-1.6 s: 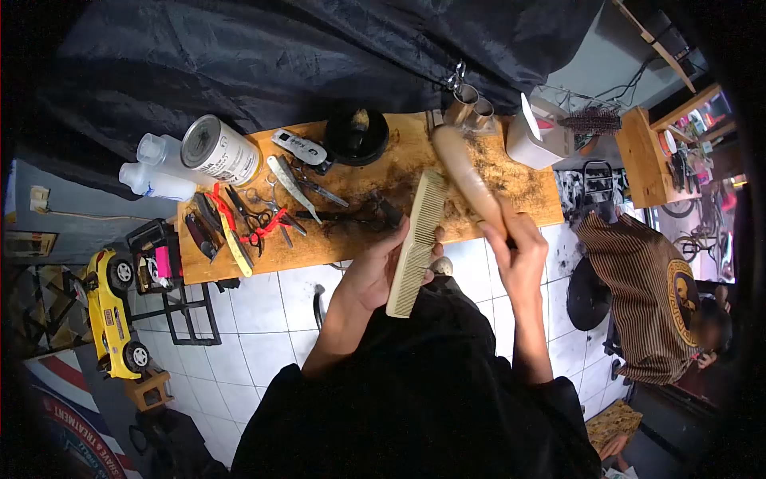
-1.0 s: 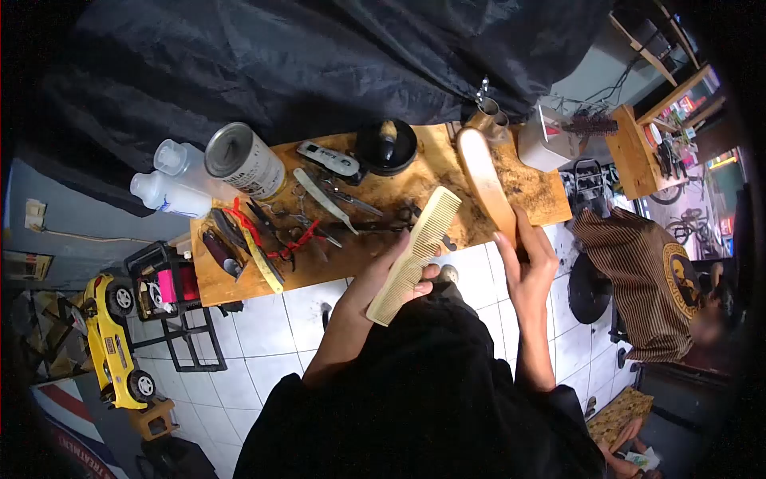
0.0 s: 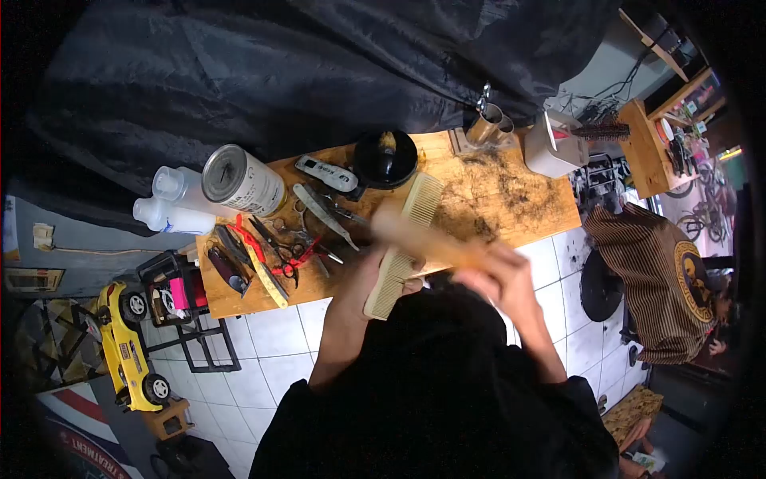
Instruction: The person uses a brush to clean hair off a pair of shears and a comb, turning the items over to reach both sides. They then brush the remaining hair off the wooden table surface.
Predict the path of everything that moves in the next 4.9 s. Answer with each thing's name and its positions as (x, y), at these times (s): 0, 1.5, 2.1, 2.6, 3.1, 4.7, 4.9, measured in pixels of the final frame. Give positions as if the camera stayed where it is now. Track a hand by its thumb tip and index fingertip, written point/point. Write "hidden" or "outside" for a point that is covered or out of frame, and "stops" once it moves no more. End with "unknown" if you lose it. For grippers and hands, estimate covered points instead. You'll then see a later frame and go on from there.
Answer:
cream hair comb: (402, 249) (471, 270) (468, 284) (450, 281) (446, 283) (491, 248) (457, 211)
wooden bristle brush: (431, 242) (528, 170) (510, 181) (496, 195) (489, 214) (487, 217) (485, 227)
left hand: (383, 225)/(421, 229) (479, 253)/(480, 243) (475, 261)/(478, 248) (456, 247)/(459, 237) (451, 245)/(449, 235) (476, 233)/(475, 222) (458, 212)/(456, 195)
right hand: (459, 279)/(464, 249) (528, 230)/(546, 191) (515, 237)/(534, 199) (503, 248)/(520, 211) (495, 261)/(510, 223) (510, 255)/(522, 220) (508, 260)/(516, 228)

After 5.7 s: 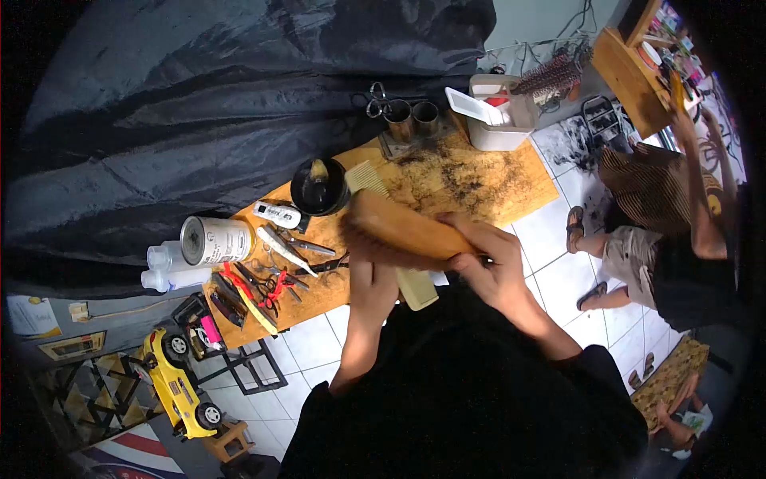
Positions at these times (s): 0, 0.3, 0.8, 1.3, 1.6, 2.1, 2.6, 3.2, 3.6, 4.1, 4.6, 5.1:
cream hair comb: (395, 245) (354, 233) (339, 233) (326, 237) (381, 234) (382, 236) (397, 242) (403, 257) (412, 276) (377, 279) (376, 300) (290, 302)
wooden bristle brush: (409, 231) (435, 241) (422, 260) (419, 275) (389, 278) (409, 270) (409, 255) (407, 237) (440, 211) (440, 226) (418, 208) (389, 293)
left hand: (384, 242)/(380, 225) (344, 231)/(346, 213) (328, 228)/(330, 214) (318, 233)/(323, 221) (369, 233)/(358, 218) (376, 243)/(364, 220) (392, 258)/(381, 230) (393, 264)/(388, 245) (399, 258)/(395, 239) (373, 289)/(369, 259) (369, 308)/(367, 279) (275, 287)/(288, 290)
right hand: (442, 264)/(450, 218) (459, 265)/(465, 231) (449, 277)/(453, 241) (440, 299)/(449, 249) (423, 296)/(436, 245) (426, 298)/(440, 245) (427, 289)/(443, 239) (431, 272)/(447, 230) (450, 247)/(465, 211) (450, 258)/(467, 220) (432, 247)/(438, 215) (401, 310)/(401, 280)

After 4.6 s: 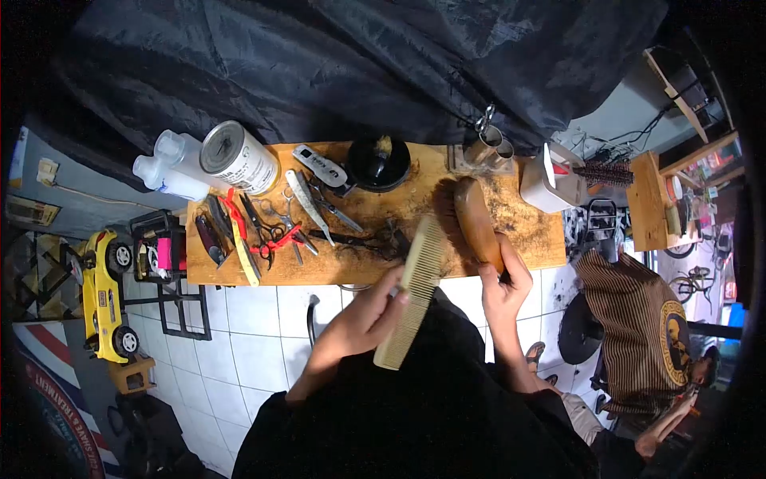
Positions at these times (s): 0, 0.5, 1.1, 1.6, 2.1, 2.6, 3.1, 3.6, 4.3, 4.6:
cream hair comb: (414, 291) (320, 259) (302, 248) (294, 259) (287, 268) (296, 287) (354, 285) (435, 281) (488, 275) (480, 269)
wooden bristle brush: (476, 224) (417, 289) (363, 300) (338, 289) (348, 277) (379, 276) (435, 258) (478, 262) (491, 267) (487, 281)
left hand: (405, 296)/(411, 267) (310, 237)/(324, 246) (301, 245)/(321, 250) (293, 259)/(322, 255) (285, 264)/(316, 261) (299, 276)/(312, 299) (358, 280)/(382, 270) (440, 277)/(453, 261) (469, 262)/(499, 283) (463, 260)/(486, 249)
right hand: (474, 262)/(491, 237) (425, 308)/(433, 281) (363, 335)/(385, 299) (339, 323)/(362, 289) (347, 314)/(371, 283) (376, 314)/(398, 285) (433, 294)/(455, 265) (491, 293)/(511, 261) (509, 305)/(525, 265) (500, 312)/(513, 275)

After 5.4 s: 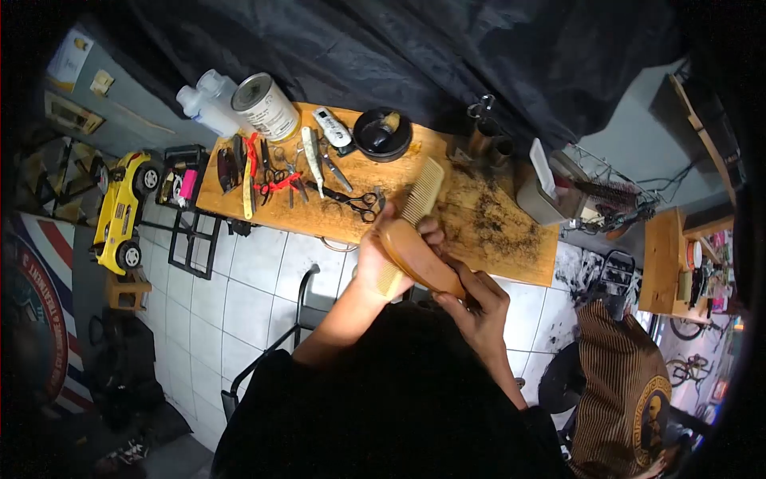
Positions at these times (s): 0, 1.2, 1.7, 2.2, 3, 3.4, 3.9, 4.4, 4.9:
cream hair comb: (410, 222) (328, 222) (323, 220) (317, 184) (339, 187) (355, 170) (355, 158) (369, 161) (403, 163)
wooden bristle brush: (420, 260) (362, 197) (297, 247) (350, 194) (374, 196) (324, 250) (350, 257) (364, 255) (393, 236)
left hand: (389, 203)/(427, 208) (312, 207)/(354, 196) (309, 200)/(338, 214) (305, 159)/(337, 170) (332, 160)/(360, 176) (350, 158)/(377, 163) (348, 136)/(378, 132) (357, 136)/(391, 133) (407, 156)/(419, 147)
right hand: (433, 297)/(454, 261) (363, 232)/(386, 205) (310, 276)/(325, 246) (351, 236)/(372, 214) (369, 241)/(395, 216) (352, 281)/(370, 248) (378, 287)/(395, 254) (398, 281)/(412, 250) (412, 274)/(437, 245)

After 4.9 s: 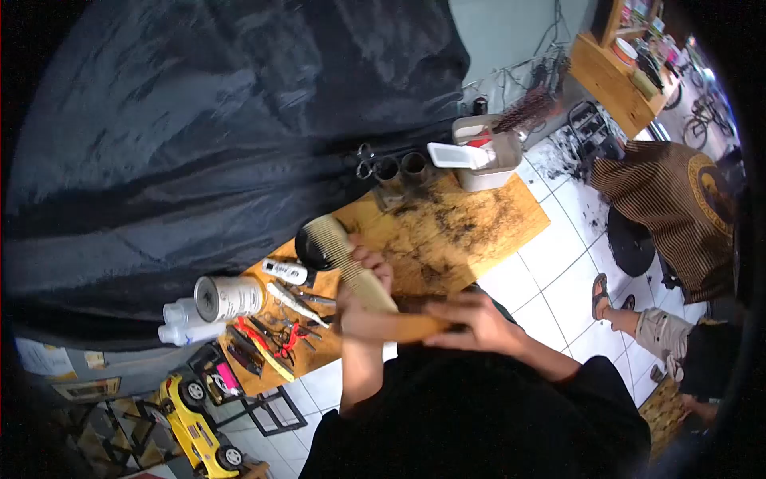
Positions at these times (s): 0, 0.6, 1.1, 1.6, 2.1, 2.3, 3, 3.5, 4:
cream hair comb: (352, 266) (436, 153) (471, 146) (455, 147) stops
wooden bristle brush: (395, 326) (527, 173) (486, 183) (470, 191) (453, 217) (402, 251) (368, 276) (373, 271) (387, 344)
left hand: (349, 259)/(351, 243) (414, 169)/(403, 151) (449, 166)/(421, 148) (448, 159)/(418, 141) (430, 239)/(418, 216) (390, 283)/(383, 272) (357, 323)/(358, 313) (362, 310)/(376, 295) (372, 313)/(385, 296)
right hand: (434, 338)/(432, 301) (531, 223)/(529, 203) (513, 222)/(511, 194) (506, 226)/(498, 198) (470, 257)/(469, 228) (428, 288)/(433, 260) (397, 308)/(399, 290) (384, 324)/(392, 300) (425, 358)/(404, 328)

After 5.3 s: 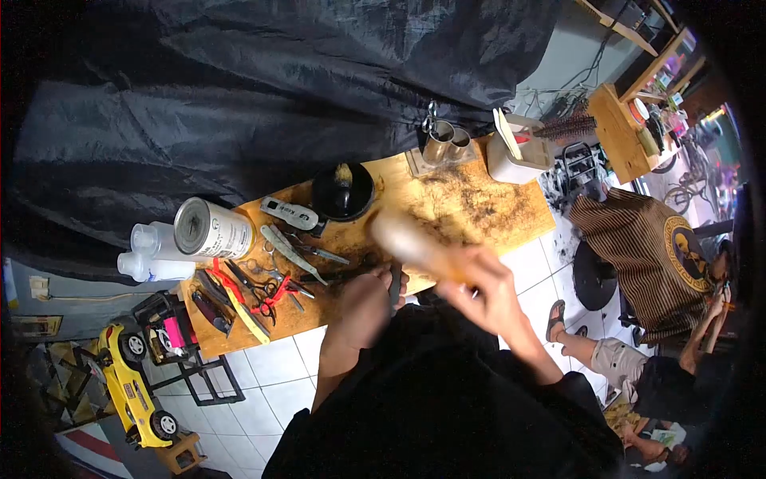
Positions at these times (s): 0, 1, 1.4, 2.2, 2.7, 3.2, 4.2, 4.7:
wooden bristle brush: (423, 249) (395, 284) (451, 250) (486, 311) (508, 307) (501, 286) (454, 260) (432, 279)
slim dark grey razor tool: (395, 285) (339, 322) (372, 322) (485, 250) (489, 245) (468, 245) (408, 253) (379, 272)
left hand: (385, 275)/(401, 264) (335, 323)/(352, 311) (367, 323)/(383, 305) (465, 261)/(472, 245) (482, 263)/(470, 241) (464, 268)/(457, 249) (413, 261)/(420, 250) (381, 274)/(379, 253)
right hand: (442, 293)/(446, 265) (403, 332)/(413, 298) (456, 301)/(473, 272) (517, 316)/(518, 283) (538, 304)/(528, 276) (526, 297)/(518, 261) (473, 298)/(477, 260) (446, 317)/(452, 279)

